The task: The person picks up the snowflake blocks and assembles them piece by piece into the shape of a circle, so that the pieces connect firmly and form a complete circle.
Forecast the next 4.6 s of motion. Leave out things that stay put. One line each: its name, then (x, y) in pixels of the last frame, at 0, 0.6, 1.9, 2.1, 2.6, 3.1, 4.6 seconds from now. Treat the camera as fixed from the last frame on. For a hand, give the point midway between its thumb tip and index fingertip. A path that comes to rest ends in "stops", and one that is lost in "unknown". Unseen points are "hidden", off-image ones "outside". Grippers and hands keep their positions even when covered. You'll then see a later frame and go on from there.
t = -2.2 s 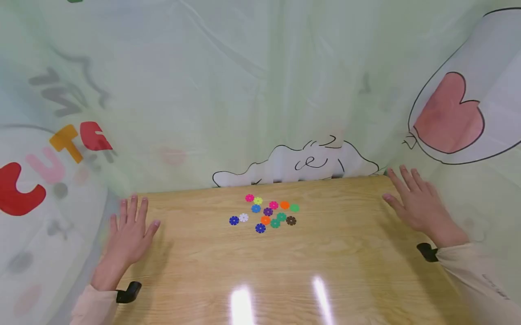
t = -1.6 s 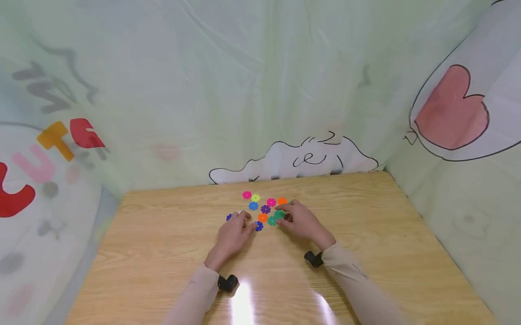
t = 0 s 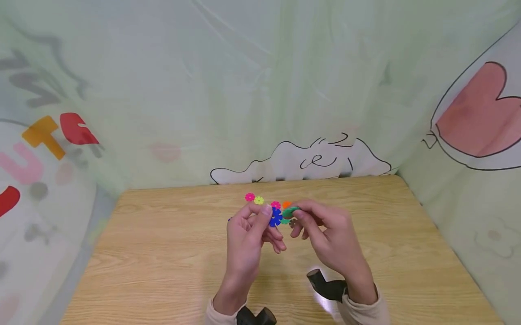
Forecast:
dark blue snowflake block: (275, 217) (278, 222) (263, 223) (263, 223) (271, 230) (256, 217) (261, 224)
teal green snowflake block: (290, 212) (291, 217) (276, 219) (278, 218) (276, 224) (265, 210) (272, 219)
left hand: (284, 211) (286, 217) (272, 216) (272, 217) (281, 220) (267, 211) (273, 221)
right hand: (303, 215) (307, 216) (288, 221) (291, 221) (291, 223) (304, 200) (303, 211)

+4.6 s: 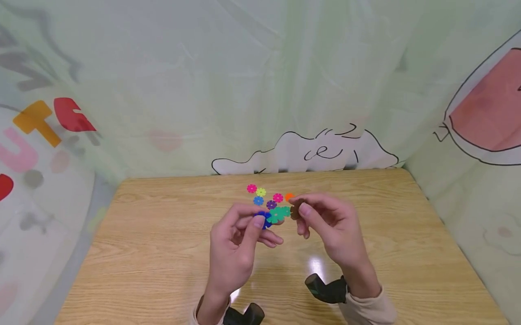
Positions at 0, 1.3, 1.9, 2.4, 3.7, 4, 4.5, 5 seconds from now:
dark blue snowflake block: (264, 219) (268, 219) (267, 228) (256, 227) (270, 244) (266, 246) (255, 243) (249, 246)
teal green snowflake block: (276, 215) (279, 218) (265, 216) (255, 215) (269, 229) (267, 230) (261, 231) (258, 233)
brown snowflake block: (296, 211) (290, 206) (271, 205) (255, 202) (273, 217) (273, 218) (270, 221) (269, 222)
left hand: (277, 216) (282, 216) (285, 208) (271, 203) (285, 217) (287, 220) (282, 224) (280, 226)
right hand: (308, 207) (299, 209) (297, 190) (299, 206) (295, 207) (293, 209) (291, 215) (292, 219)

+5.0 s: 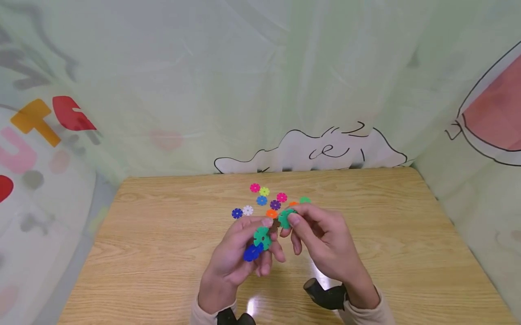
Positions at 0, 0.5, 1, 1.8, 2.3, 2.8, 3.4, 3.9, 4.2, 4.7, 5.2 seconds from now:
dark blue snowflake block: (253, 252) (259, 260) (274, 246) (275, 229) (281, 241) (284, 251) (286, 255) (290, 257) (295, 255) (283, 241) (293, 251)
teal green snowflake block: (262, 238) (265, 243) (271, 232) (267, 220) (276, 229) (281, 239) (283, 244) (286, 244) (288, 243) (273, 233) (282, 243)
brown snowflake block: (274, 227) (276, 230) (274, 219) (263, 209) (274, 217) (281, 228) (285, 231) (288, 231) (283, 231) (263, 226) (272, 234)
teal green snowflake block: (287, 218) (283, 222) (276, 206) (262, 198) (276, 209) (285, 214) (288, 217) (291, 218) (284, 219) (263, 215) (271, 221)
light green snowflake block: (304, 200) (304, 200) (306, 203) (307, 204) (296, 188) (292, 200) (293, 203) (294, 205) (284, 205) (263, 202) (271, 208)
orange snowflake block: (293, 204) (293, 204) (293, 204) (293, 204) (293, 204) (293, 204) (293, 204) (293, 204) (293, 204) (293, 204) (298, 215)
left hand: (285, 231) (289, 235) (286, 217) (273, 209) (286, 215) (293, 224) (296, 228) (298, 229) (294, 220) (281, 206) (289, 212)
right hand: (298, 223) (296, 224) (308, 187) (318, 203) (311, 186) (308, 197) (306, 199) (306, 201) (302, 192) (312, 199) (309, 207)

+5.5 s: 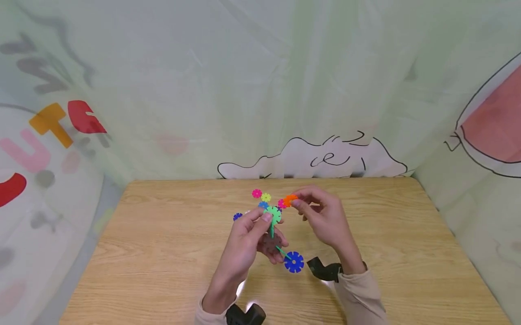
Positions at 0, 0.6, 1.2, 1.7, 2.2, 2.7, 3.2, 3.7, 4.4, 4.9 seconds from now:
dark blue snowflake block: (294, 262) (288, 274) (288, 278) (283, 280) (266, 285) (279, 284) (278, 287) (275, 284) (275, 252) (280, 251)
teal green snowflake block: (282, 253) (278, 262) (278, 265) (274, 266) (260, 267) (270, 268) (269, 271) (267, 269) (264, 243) (268, 244)
brown snowflake block: (274, 243) (269, 249) (270, 251) (267, 253) (260, 253) (263, 254) (262, 257) (261, 253) (254, 235) (258, 236)
teal green snowflake block: (273, 229) (271, 235) (272, 238) (269, 239) (262, 238) (265, 237) (265, 241) (263, 239) (253, 224) (256, 225)
light green snowflake block: (274, 215) (275, 221) (276, 224) (274, 225) (270, 227) (271, 225) (272, 228) (272, 228) (253, 213) (256, 213)
orange snowflake block: (290, 200) (289, 215) (287, 216) (283, 214) (278, 212) (281, 210) (277, 216) (275, 217) (252, 201) (253, 204)
left hand: (289, 217) (288, 225) (291, 227) (289, 225) (284, 225) (286, 224) (286, 229) (287, 226) (265, 212) (266, 211)
right hand: (304, 200) (305, 212) (305, 213) (303, 215) (295, 219) (295, 215) (294, 218) (293, 219) (286, 216) (287, 222)

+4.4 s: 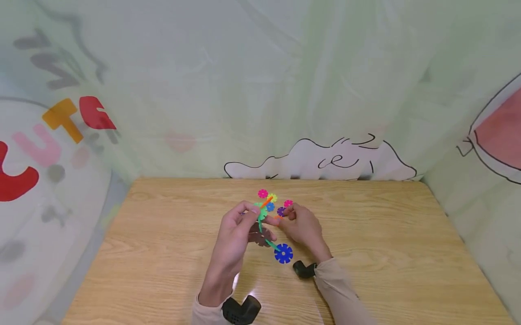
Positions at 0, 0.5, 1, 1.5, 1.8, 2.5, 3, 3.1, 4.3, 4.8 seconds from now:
dark blue snowflake block: (283, 254) (288, 253) (288, 245) (294, 255) (298, 267) (296, 278) (299, 274) (299, 269) (289, 233) (292, 244)
teal green snowflake block: (272, 244) (275, 245) (278, 239) (283, 248) (288, 257) (287, 267) (288, 264) (286, 260) (279, 233) (280, 245)
brown snowflake block: (262, 236) (265, 237) (267, 233) (272, 240) (278, 249) (278, 257) (277, 255) (276, 252) (268, 235) (267, 244)
teal green snowflake block: (260, 225) (264, 226) (262, 222) (271, 229) (277, 237) (280, 244) (276, 241) (273, 239) (258, 228) (259, 235)
light green snowflake block: (261, 214) (264, 214) (261, 211) (271, 217) (279, 225) (283, 230) (277, 230) (275, 227) (249, 222) (251, 227)
orange snowflake block: (266, 202) (268, 203) (263, 201) (275, 205) (286, 212) (291, 220) (281, 219) (279, 216) (250, 211) (252, 214)
orange snowflake block: (277, 218) (280, 221) (282, 225) (297, 201) (302, 207) (306, 215) (292, 210) (288, 207) (246, 201) (248, 204)
purple snowflake block: (282, 211) (282, 211) (282, 211) (282, 211) (282, 211) (282, 211) (282, 211) (282, 212) (282, 221) (286, 223)
left hand: (273, 213) (275, 212) (271, 210) (282, 214) (291, 221) (296, 230) (288, 219) (286, 214) (262, 203) (266, 206)
right hand: (293, 218) (294, 223) (295, 224) (308, 198) (312, 200) (312, 206) (301, 203) (300, 199) (295, 217) (296, 224)

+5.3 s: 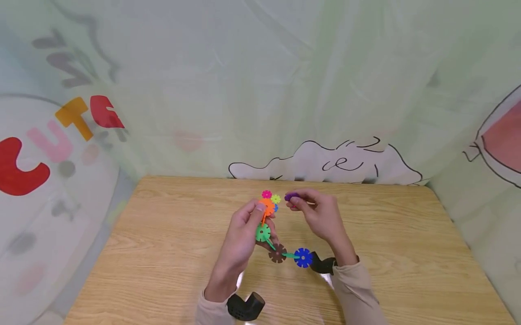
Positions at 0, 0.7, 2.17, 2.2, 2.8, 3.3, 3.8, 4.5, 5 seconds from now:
dark blue snowflake block: (303, 258) (310, 273) (277, 263) (274, 261) (273, 256) (275, 259) (275, 259) (273, 262) (273, 277)
teal green snowflake block: (290, 255) (296, 269) (266, 258) (263, 257) (260, 253) (263, 255) (263, 256) (261, 258) (260, 272)
brown snowflake block: (278, 254) (282, 264) (254, 254) (252, 252) (249, 249) (251, 252) (251, 253) (248, 255) (248, 266)
teal green snowflake block: (270, 243) (275, 253) (249, 243) (247, 241) (242, 240) (245, 242) (245, 243) (242, 245) (242, 255)
light green snowflake block: (262, 233) (269, 240) (245, 231) (242, 230) (236, 229) (238, 230) (238, 231) (235, 232) (237, 242)
orange snowflake block: (265, 219) (271, 225) (246, 218) (244, 217) (237, 215) (238, 218) (238, 219) (234, 220) (239, 228)
orange snowflake block: (266, 207) (276, 213) (248, 207) (245, 206) (238, 204) (239, 207) (240, 208) (236, 209) (243, 216)
purple snowflake block: (291, 197) (292, 206) (257, 199) (255, 198) (245, 196) (245, 197) (245, 197) (242, 197) (250, 205)
dark blue snowflake block: (249, 216) (249, 216) (249, 216) (249, 216) (249, 217) (251, 221) (250, 226) (248, 233) (267, 199)
left hand: (281, 210) (288, 216) (263, 210) (260, 209) (248, 209) (249, 207) (251, 208) (248, 208) (254, 216)
right hand: (302, 199) (303, 209) (294, 197) (295, 197) (259, 215) (262, 222) (263, 229) (255, 236) (280, 195)

